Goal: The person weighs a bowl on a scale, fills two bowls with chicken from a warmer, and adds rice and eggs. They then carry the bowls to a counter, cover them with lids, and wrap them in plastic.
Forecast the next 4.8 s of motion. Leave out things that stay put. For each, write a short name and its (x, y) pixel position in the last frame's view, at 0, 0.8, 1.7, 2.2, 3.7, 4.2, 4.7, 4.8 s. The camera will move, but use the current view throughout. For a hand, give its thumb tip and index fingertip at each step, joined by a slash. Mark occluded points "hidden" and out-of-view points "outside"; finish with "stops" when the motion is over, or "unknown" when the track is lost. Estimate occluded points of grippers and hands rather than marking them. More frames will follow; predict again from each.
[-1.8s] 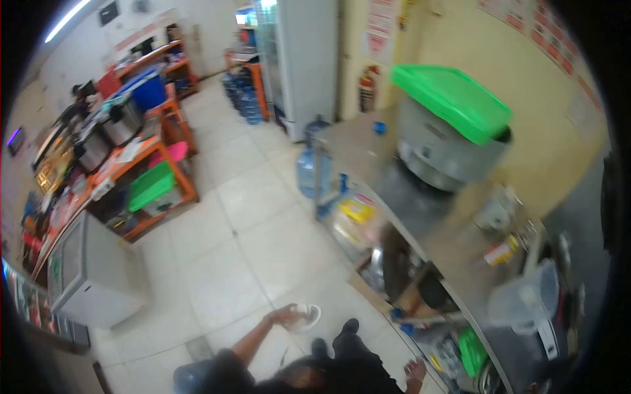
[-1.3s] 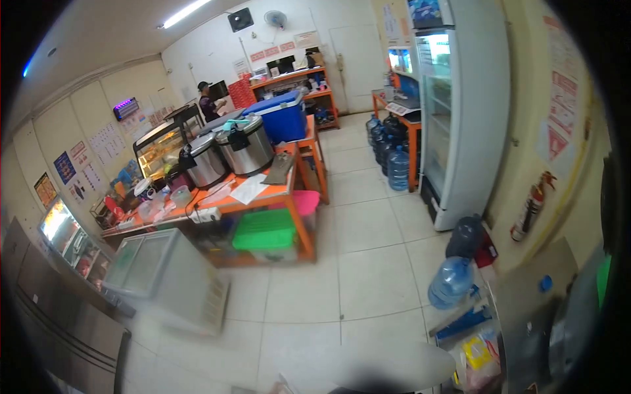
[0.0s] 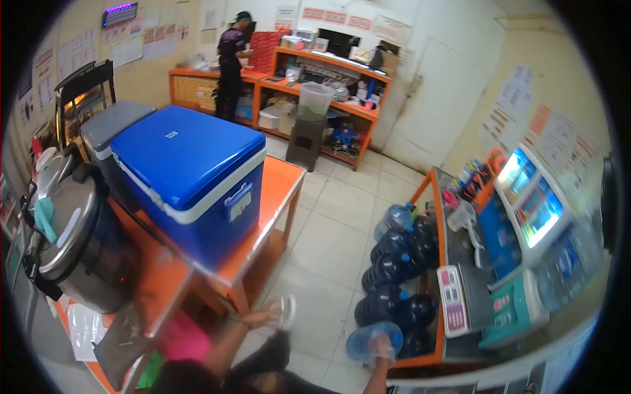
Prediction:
white digital kitchen scale: (284, 312) (307, 140) (227, 113) (191, 122) (178, 130) stops
left hand: (280, 310)/(279, 299) (313, 135)/(300, 133) (230, 106)/(216, 108) (194, 118)/(182, 119) (199, 118)/(201, 120) (195, 122)/(197, 125) (180, 113)/(181, 115) (172, 111)/(173, 113)
right hand: (375, 339)/(374, 336) (384, 191)/(382, 193) (295, 127)/(296, 130) (205, 102)/(203, 104) (133, 101)/(129, 100) (123, 102)/(122, 101) (120, 108)/(119, 106) (119, 102)/(120, 98)

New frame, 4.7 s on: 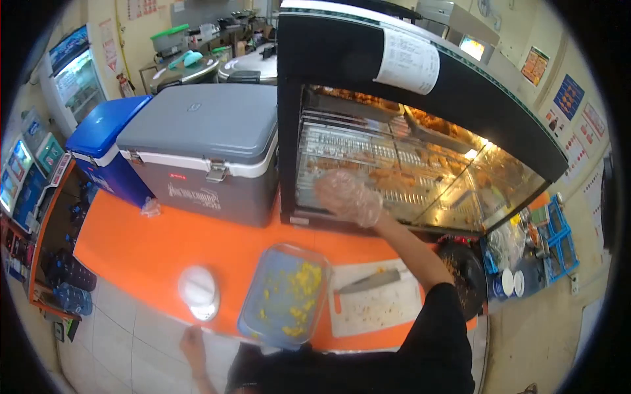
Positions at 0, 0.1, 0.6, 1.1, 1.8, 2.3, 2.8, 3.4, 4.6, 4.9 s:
steel tray of fried chicken: (350, 99) (350, 99) (350, 99) (351, 108) (360, 144) (358, 157) (355, 160) (353, 139) hidden hidden
handful of fried chicken pieces: hidden hidden hidden hidden (350, 134) (336, 133) (343, 142) (232, 187) (166, 296) (163, 299)
left hand: (198, 323)/(198, 325) (213, 318)/(211, 318) (359, 161)/(362, 145) (358, 107)/(362, 116) (352, 190)/(356, 197) (341, 211)/(346, 213) (329, 205)/(339, 206) (339, 196)/(345, 183) (175, 311)/(174, 310) (168, 318)/(169, 316)
right hand: (328, 196)/(316, 184) (322, 181)/(307, 166) (379, 170)/(371, 154) (392, 159)/(400, 133) (374, 172)/(377, 134) (329, 138)/(328, 116) (338, 153)/(335, 137) (242, 169)/(247, 146) (188, 292)/(181, 287) (188, 296)/(185, 289)

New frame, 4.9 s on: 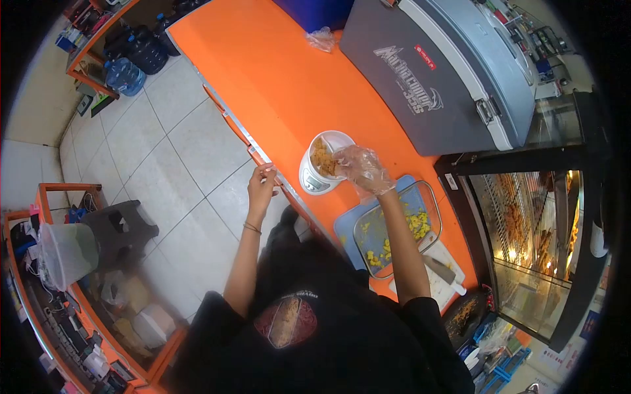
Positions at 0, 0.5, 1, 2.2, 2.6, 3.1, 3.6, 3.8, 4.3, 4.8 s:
handful of fried chicken pieces: (323, 159) (328, 164) (325, 169) (325, 169) (325, 169) (325, 169) (325, 169) (325, 169) (325, 169) (337, 168)
left hand: (275, 167)/(273, 163) (264, 175)/(263, 172) (259, 177)/(260, 175) (257, 182)/(259, 179) (260, 184)/(262, 180) (259, 183)/(261, 180) (254, 183)/(256, 180) stops
right hand: (338, 169)/(338, 158) (329, 167)/(336, 152) (348, 147)/(347, 144) (354, 146)/(350, 144) (360, 145)/(358, 144) (336, 166)/(339, 163) (334, 162)/(336, 159) (321, 151)/(323, 140) (313, 156)/(312, 141) (351, 143)/(349, 141)

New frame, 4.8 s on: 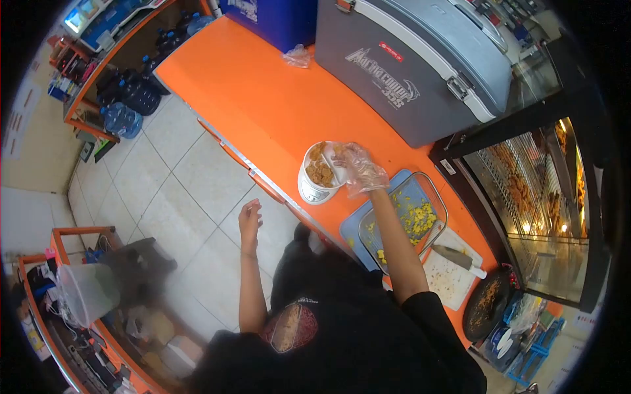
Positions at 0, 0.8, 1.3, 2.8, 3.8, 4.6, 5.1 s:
white divided plastic bowl: (326, 164) (327, 167) (332, 170) (398, 225) (403, 220) (442, 250) (455, 302)
handful of fried chicken pieces: (318, 169) (324, 172) (329, 175) (413, 245) (417, 237) (449, 266) (452, 314)
sliding glass warmer door: (547, 266) (547, 266) (547, 266) (547, 266) (546, 243) (520, 169) (520, 169)
left hand: (257, 201)/(258, 199) (295, 168)/(294, 165) (272, 188)/(272, 184) (377, 198)/(385, 195) (377, 201)/(386, 192) (434, 232)/(436, 226) (469, 286)/(463, 289)
right hand: (339, 148)/(337, 146) (315, 155)/(314, 148) (337, 155)/(338, 143) (571, 169)/(578, 163) (547, 229)/(549, 230) (477, 231)/(483, 214) (455, 315)/(452, 306)

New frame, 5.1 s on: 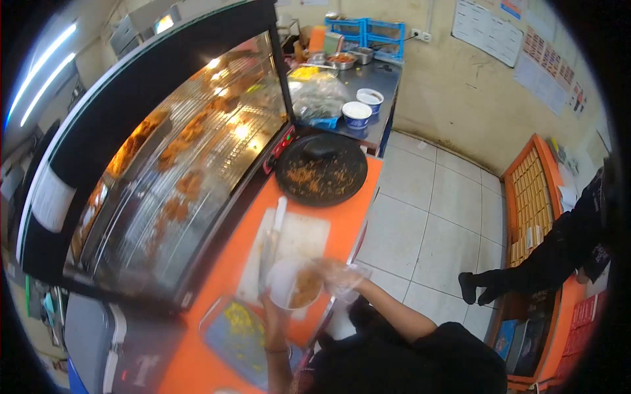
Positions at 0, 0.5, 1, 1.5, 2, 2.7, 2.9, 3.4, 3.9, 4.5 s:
white divided plastic bowl: (295, 283) (382, 137) (356, 107) stops
handful of fried chicken pieces: (306, 288) (388, 141) (361, 108) stops
lime green measuring scoop: hidden (273, 79) (273, 79) (273, 79) (264, 82) (259, 73) (257, 75) (261, 73) (255, 93) (258, 80)
clear lidded container of dark seasoning: hidden hidden (269, 92) (269, 92) (269, 92) (272, 79) (271, 82) (266, 80) (273, 100) (270, 101)
left hand: (265, 285)/(279, 275) (358, 143)/(360, 149) (351, 109)/(344, 111) (344, 105)/(338, 107) (288, 81)/(266, 88) (284, 75)/(260, 77) (284, 79)/(259, 81) (277, 77)/(261, 73) (283, 94)/(266, 96) (283, 94)/(264, 100)
right hand: (313, 268)/(309, 265) (396, 127)/(393, 129) (365, 102)/(363, 101) (345, 79)/(340, 76) (272, 80)/(265, 80) (263, 76)/(262, 78) (260, 79)/(259, 82) (266, 78)/(264, 81) (262, 95)/(262, 96) (263, 82)/(265, 84)

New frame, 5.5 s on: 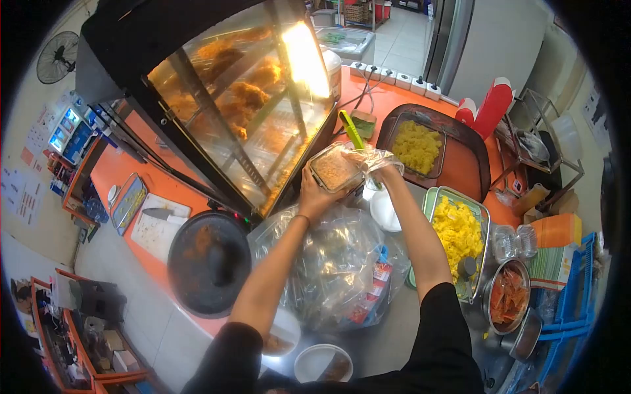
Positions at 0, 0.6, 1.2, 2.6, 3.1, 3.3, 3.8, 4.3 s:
lime green measuring scoop: (353, 133) (345, 134) (379, 116) (380, 150) (420, 285) (386, 350) outside outside
clear container of golden crumbs: (335, 172) (341, 174) (350, 170) (348, 176) (336, 301) (288, 386) outside outside
clear square container lid: (335, 168) (339, 170) (349, 165) (368, 180) stops
left hand: (346, 189)/(311, 157) (348, 193)/(317, 156) (354, 190)/(323, 152) (341, 190)/(300, 148) (352, 254)/(307, 202) (340, 307)/(294, 262) (302, 376)/(257, 326) (248, 381)/(201, 334)
right hand: (343, 152)/(344, 151) (346, 149)/(353, 149) (360, 139)/(364, 142) (380, 167)/(389, 169) (390, 245)/(394, 230) (371, 301)/(371, 289) (359, 363)/(363, 335) (299, 372)/(302, 353)

